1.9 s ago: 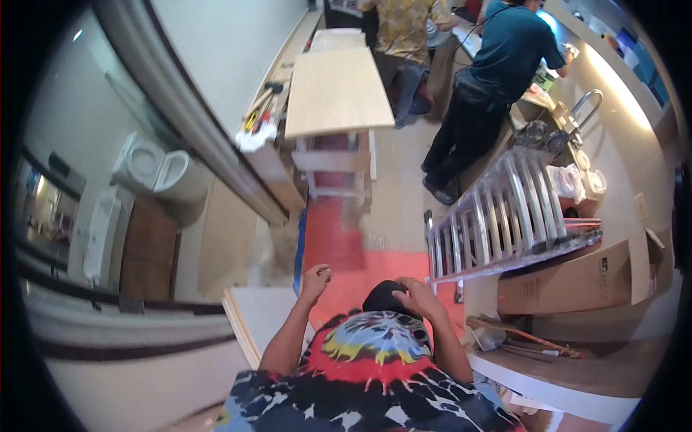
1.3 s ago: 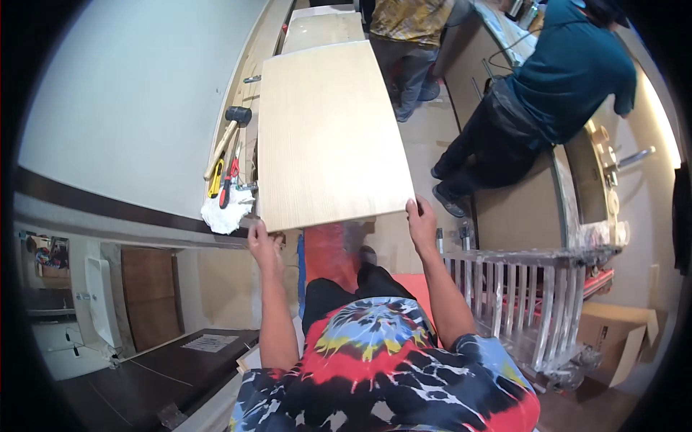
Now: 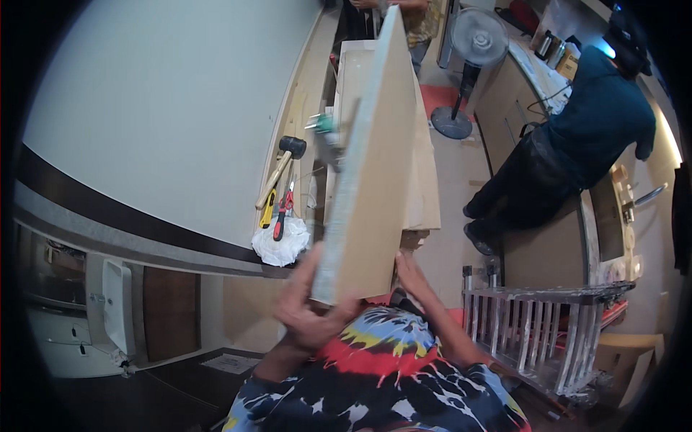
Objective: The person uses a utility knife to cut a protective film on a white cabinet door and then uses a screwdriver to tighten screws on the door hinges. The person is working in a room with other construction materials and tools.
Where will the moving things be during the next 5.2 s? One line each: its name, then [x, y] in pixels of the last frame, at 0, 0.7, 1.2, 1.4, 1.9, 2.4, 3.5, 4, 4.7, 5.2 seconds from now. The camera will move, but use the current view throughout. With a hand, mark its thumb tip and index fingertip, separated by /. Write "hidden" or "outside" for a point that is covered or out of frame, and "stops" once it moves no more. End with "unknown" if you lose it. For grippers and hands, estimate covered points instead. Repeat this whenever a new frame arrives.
white and wood cabinet door with hinges: [373, 173] [456, 178] [479, 186] [470, 204] [390, 187] [383, 170] [409, 173] stops
metal file with red and black handle: [282, 214] [282, 214] [282, 214] [282, 214] [282, 214] [282, 214] [279, 206] [322, 198] [344, 194] [291, 244]
left hand: [354, 288]/[328, 246] [380, 253]/[364, 231] [397, 236]/[403, 250] [384, 252]/[386, 266] [313, 251]/[311, 260] [335, 231]/[327, 231] [279, 229]/[271, 220] [315, 223]/[312, 212] [333, 238]/[328, 226] [300, 275]/[290, 268]
right hand: [401, 251]/[401, 246] [481, 98]/[469, 102] [518, 144]/[516, 139] [523, 178]/[520, 171] [448, 185]/[446, 181] [446, 161]/[452, 159] [454, 284]/[458, 279] [463, 271]/[468, 269] [358, 243]/[362, 235] [304, 217]/[305, 215]

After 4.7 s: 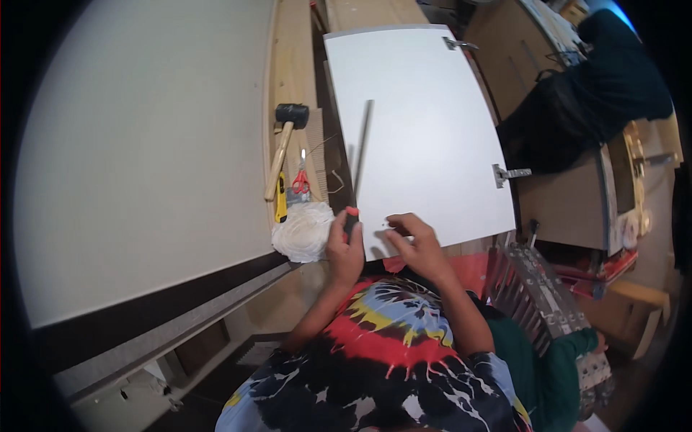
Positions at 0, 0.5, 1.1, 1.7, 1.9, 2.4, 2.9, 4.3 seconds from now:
metal file with red and black handle: [359, 178] [308, 240] [317, 253] [309, 256] [317, 240] [316, 201] [318, 189] [430, 205]
yellow utility knife: [280, 199] [280, 199] [280, 199] [305, 219] [332, 219] [426, 247] [515, 236] [544, 206]
left hand: [356, 227]/[346, 212] [326, 265]/[313, 259] [333, 278]/[318, 272] [330, 280]/[315, 276] [332, 267]/[318, 261] [321, 226]/[307, 218] [316, 216]/[296, 201] [464, 114]/[447, 95]
right hand: [389, 234]/[390, 220] [311, 197]/[311, 193] [300, 208]/[303, 197] [301, 221]/[298, 204] [325, 225]/[319, 221] [411, 251]/[401, 240] [480, 228]/[477, 223] [501, 211]/[498, 211]

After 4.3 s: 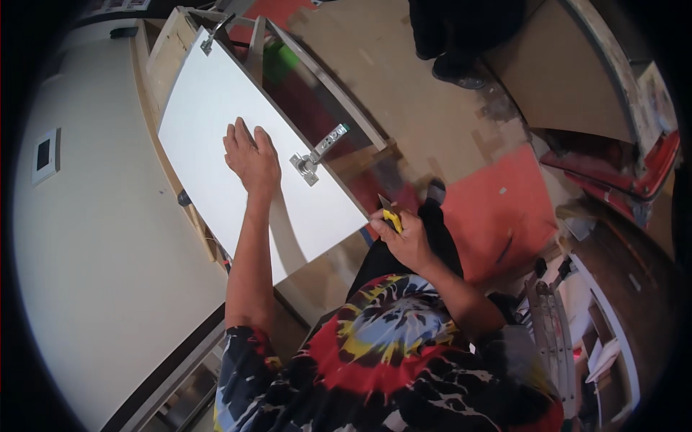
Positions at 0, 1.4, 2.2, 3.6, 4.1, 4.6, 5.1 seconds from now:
yellow utility knife: [391, 217] [397, 221] hidden [383, 223] [382, 235] stops
right hand: [375, 220]/[380, 217] [380, 225]/[378, 223] [373, 224]/[371, 220] [373, 205]/[372, 213] [374, 220]/[371, 224] [369, 214]/[366, 227] [373, 219]/[370, 218]

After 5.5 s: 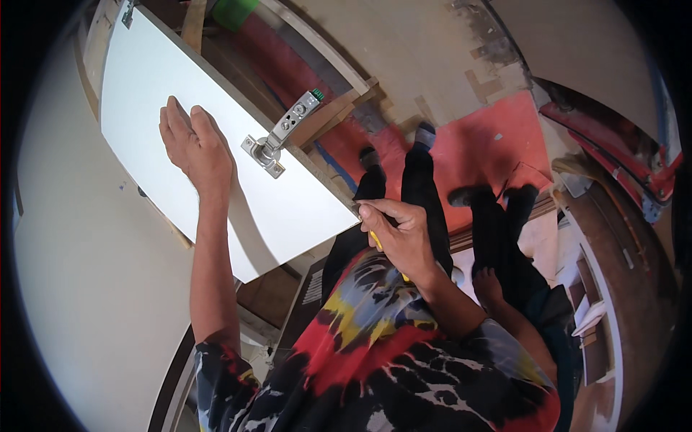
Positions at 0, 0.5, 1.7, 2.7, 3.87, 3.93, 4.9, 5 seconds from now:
metal file with red and black handle: hidden hidden [202, 255] [202, 255] [430, 169] [407, 182] [354, 147] [348, 142]
yellow utility knife: [375, 239] [415, 267] [501, 170] [226, 210] [190, 198] stops
left hand: [195, 110]/[172, 100] [197, 108]/[173, 98] [379, 203]/[344, 183] [213, 256]/[207, 256] [310, 219]/[280, 206] [242, 181]/[202, 180] [240, 122]/[206, 117] [239, 124]/[206, 119]
right hand: [361, 209]/[355, 207] [377, 196]/[377, 182] [472, 130]/[470, 131] [263, 201]/[235, 176] [431, 228]/[426, 200] [420, 231]/[415, 202] [378, 226]/[372, 206] [380, 220]/[373, 201]

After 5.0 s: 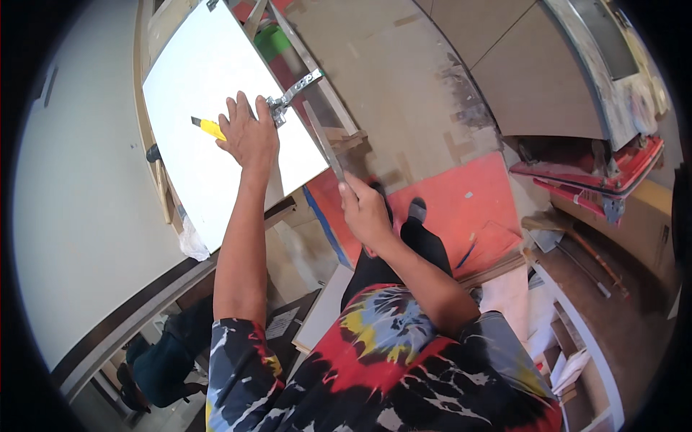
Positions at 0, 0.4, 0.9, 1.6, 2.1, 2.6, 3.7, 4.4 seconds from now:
metal file with red and black handle: [332, 160] [313, 175] [332, 163] [342, 166] [346, 175] [347, 162] [345, 139] [349, 126]
right hand: [346, 191]/[343, 181] [335, 199]/[333, 184] [345, 187]/[342, 177] [351, 188]/[347, 178] [348, 196]/[342, 193] [353, 189]/[349, 175] [329, 164]/[340, 173] [337, 158]/[347, 159]

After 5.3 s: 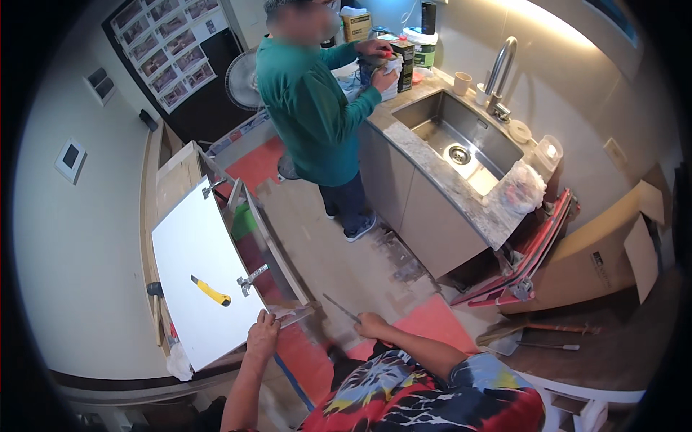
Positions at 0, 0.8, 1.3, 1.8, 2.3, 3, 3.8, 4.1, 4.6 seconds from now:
white and wood cabinet door with hinges: [203, 279] [201, 286] [201, 285] [201, 289] [206, 285] [206, 285] [210, 296] stops
metal file with red and black handle: [348, 313] [342, 161] [327, 297] [293, 328] [266, 334] [237, 374] [235, 386] [231, 380] [228, 378]
left hand: [275, 330]/[276, 321] [266, 345]/[243, 330] [265, 354]/[245, 339] [229, 379]/[213, 365] [219, 384]/[205, 370] [186, 347]/[176, 335] [194, 306]/[181, 295] stops
right hand: [354, 324]/[359, 322] [350, 165]/[345, 171] [333, 309]/[335, 306] [297, 346]/[297, 339] [277, 355]/[278, 347] [242, 390]/[247, 388] [235, 399]/[241, 399] [235, 394]/[241, 394] [231, 393]/[238, 393]

